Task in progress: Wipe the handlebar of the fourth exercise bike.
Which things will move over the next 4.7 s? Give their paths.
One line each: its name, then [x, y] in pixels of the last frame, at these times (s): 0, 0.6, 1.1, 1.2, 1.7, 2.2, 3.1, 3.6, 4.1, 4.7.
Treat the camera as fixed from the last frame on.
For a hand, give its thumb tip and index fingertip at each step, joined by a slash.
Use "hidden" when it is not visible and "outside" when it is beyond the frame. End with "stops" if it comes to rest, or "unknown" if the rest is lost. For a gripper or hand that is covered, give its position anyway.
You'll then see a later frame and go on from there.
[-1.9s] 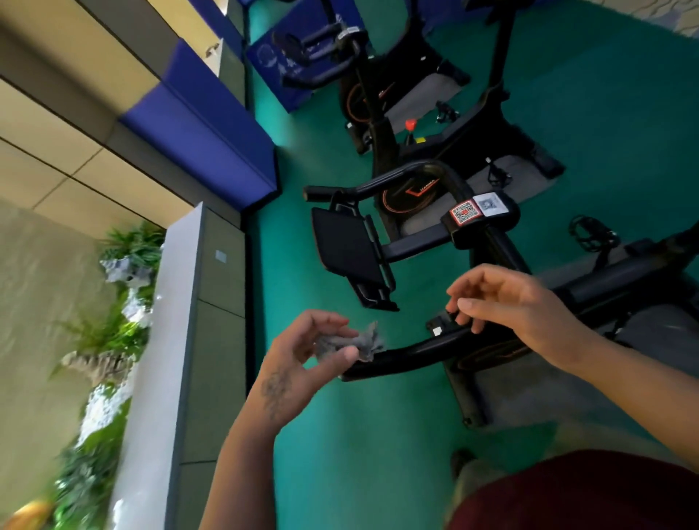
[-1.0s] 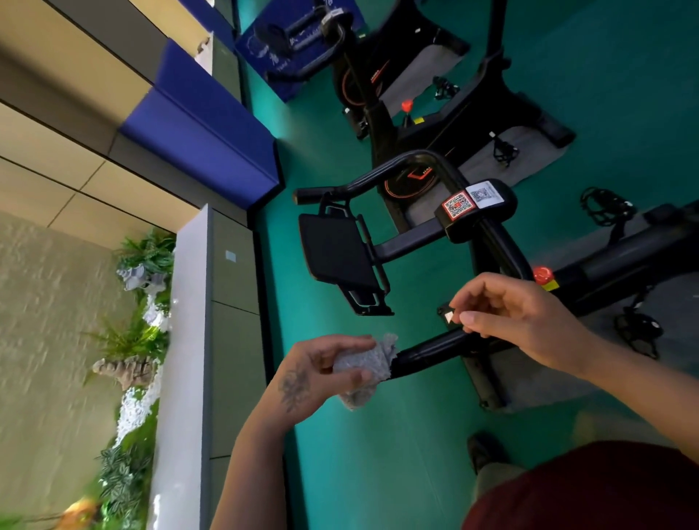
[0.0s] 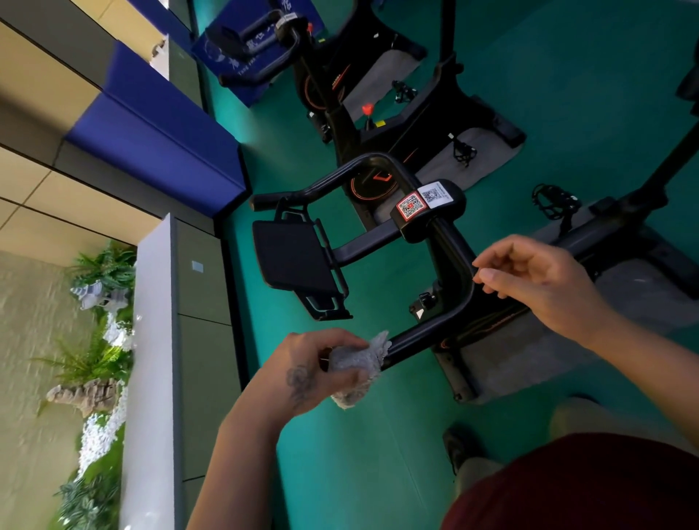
gray cleaning cloth: [358, 366] [412, 336] [467, 305] [462, 307] [475, 280] [467, 272] [510, 232] [481, 226] [481, 231] [500, 274]
left hand: [365, 372]/[367, 345] [421, 341]/[411, 327] [487, 302]/[458, 294] [478, 315]/[451, 305] [468, 258]/[449, 271] [453, 253]/[436, 263] [461, 234]/[451, 230] [488, 260]/[444, 210] [489, 271]/[440, 205] [477, 351]/[463, 245]
right hand: [484, 277]/[476, 270] [494, 289]/[490, 283] [503, 294]/[501, 286] [509, 291]/[507, 283] [534, 274]/[534, 270] [529, 268]/[530, 264] [509, 241]/[527, 206] [475, 226]/[480, 220] [478, 235]/[485, 233] [492, 274]/[499, 273]

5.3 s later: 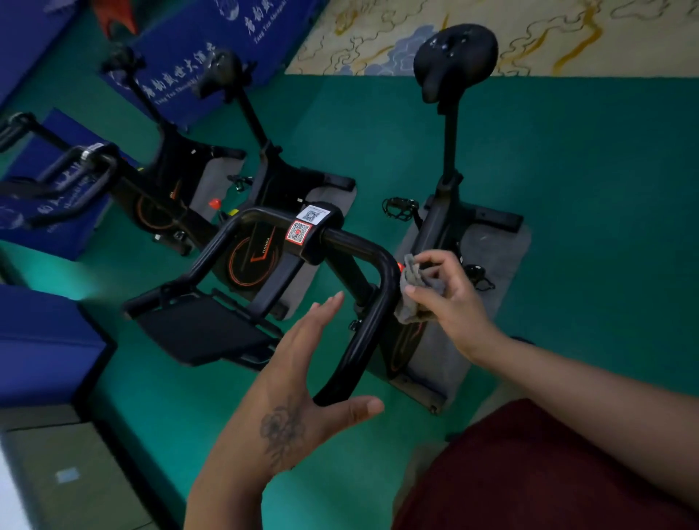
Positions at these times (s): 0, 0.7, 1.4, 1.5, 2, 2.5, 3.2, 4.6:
gray cleaning cloth: [416, 290] [402, 328] [325, 457] [326, 473] [416, 358] [635, 208] [584, 88] [434, 38]
left hand: [385, 419]/[344, 297] [351, 490]/[317, 369] [352, 516]/[314, 369] [335, 523]/[306, 370] [432, 397]/[396, 333] [643, 222]/[631, 190] [589, 95]/[556, 84] [451, 83]/[419, 89]
right hand: [406, 288]/[412, 270] [387, 323]/[400, 323] [304, 474]/[326, 452] [320, 457]/[332, 447] [443, 360]/[416, 317] [642, 213]/[612, 184] [592, 79]/[574, 90] [441, 42]/[429, 29]

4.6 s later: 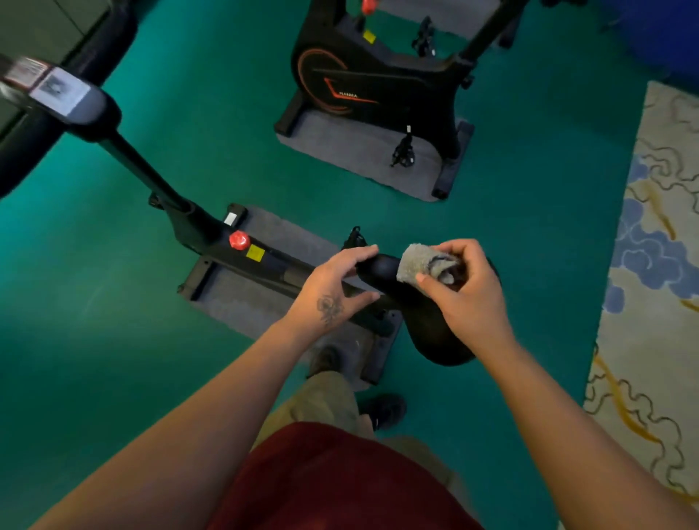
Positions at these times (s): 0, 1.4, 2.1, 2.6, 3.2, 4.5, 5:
gray cleaning cloth: [425, 266] [412, 266] [407, 264] [448, 266] [470, 249] [490, 248] [509, 277]
left hand: [376, 295]/[373, 249] [378, 291]/[381, 253] [376, 292]/[379, 256] [379, 291]/[382, 255] [381, 289]/[382, 255] [432, 290]/[439, 246] [436, 302]/[446, 249]
right hand: [418, 276]/[438, 256] [400, 279]/[403, 259] [401, 274]/[394, 260] [450, 282]/[439, 268] [474, 264]/[459, 250] [480, 256]/[476, 241] [496, 284]/[498, 268]

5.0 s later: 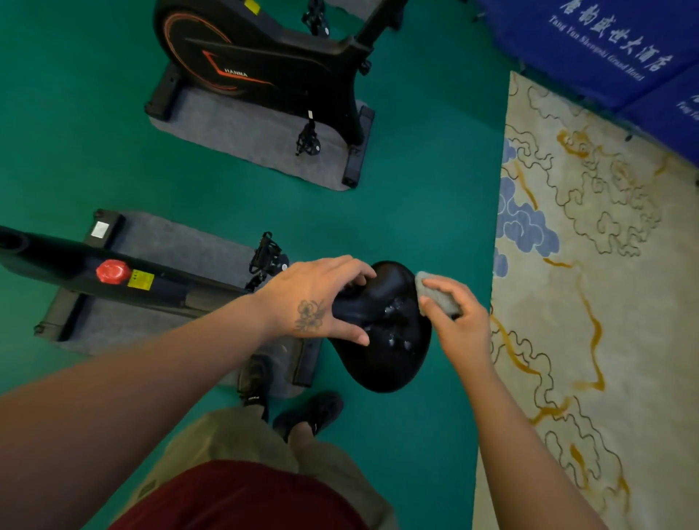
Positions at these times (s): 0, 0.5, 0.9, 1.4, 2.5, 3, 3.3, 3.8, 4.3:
gray cleaning cloth: [435, 294] [437, 300] [441, 308] [441, 343] [444, 323] [443, 326] [417, 392] [416, 328] [420, 297]
left hand: [369, 340]/[372, 275] [372, 341]/[368, 276] [370, 343]/[368, 276] [370, 336]/[365, 282] [355, 349]/[371, 278] stops
right hand: [423, 301]/[424, 286] [426, 308]/[428, 294] [431, 315]/[432, 300] [431, 342]/[437, 332] [431, 324]/[438, 314] [432, 327]/[442, 312] [409, 387]/[427, 375] [404, 340]/[417, 325] [408, 299]/[417, 291]

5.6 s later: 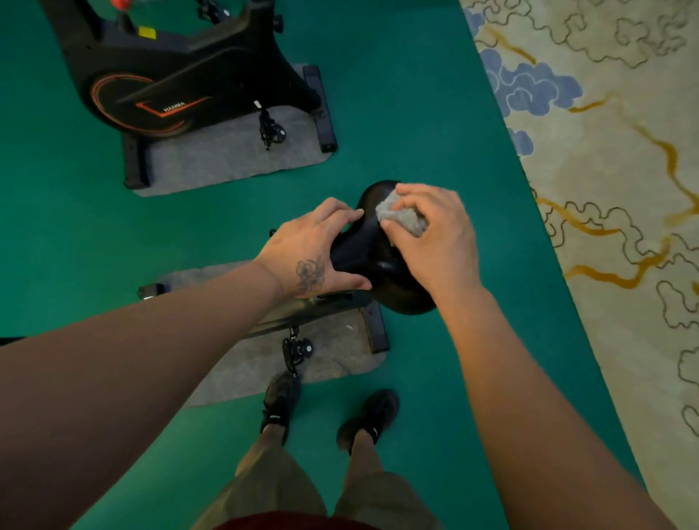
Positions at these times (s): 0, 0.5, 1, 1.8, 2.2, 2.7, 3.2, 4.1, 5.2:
gray cleaning cloth: [401, 214] [414, 295] [399, 289] [469, 262] [469, 242] [467, 273] [425, 178] [647, 256] outside
left hand: [374, 284]/[361, 210] [373, 302]/[369, 215] [373, 302]/[369, 215] [372, 293]/[369, 215] [372, 289]/[369, 214] [372, 286]/[370, 215] [373, 283]/[369, 218] [611, 266]/[529, 204] outside
right hand: [390, 221]/[397, 212] [405, 307]/[410, 303] [397, 303]/[400, 303] [459, 252]/[468, 253] [456, 237]/[472, 228] [455, 263]/[459, 253] [419, 176]/[414, 166] [650, 236]/[654, 216] outside

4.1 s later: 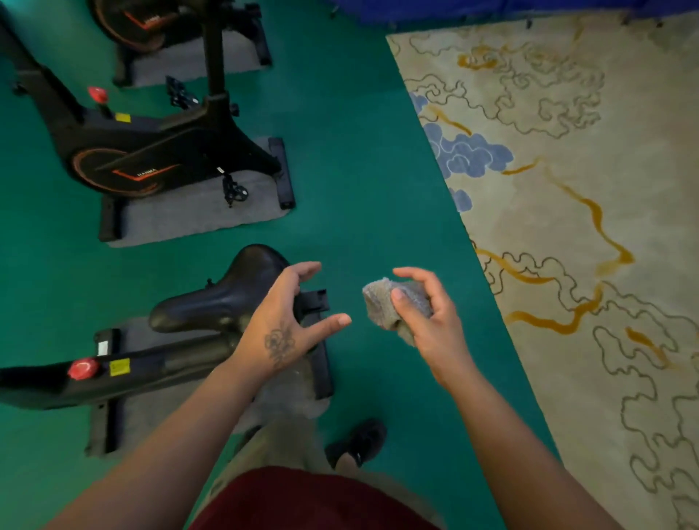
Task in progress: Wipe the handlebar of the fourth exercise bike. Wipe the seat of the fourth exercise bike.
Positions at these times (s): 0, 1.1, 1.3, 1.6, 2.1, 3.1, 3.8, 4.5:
gray cleaning cloth: [393, 306] [437, 96] [410, 64] [379, 13] outside outside outside outside
left hand: [348, 313]/[320, 266] [400, 109]/[360, 108] [380, 86]/[340, 92] [361, 33]/[320, 55] outside/[284, 14] outside outside outside
right hand: [394, 291]/[396, 276] [429, 100]/[430, 85] [408, 66]/[401, 59] [377, 15]/[368, 9] outside outside outside outside

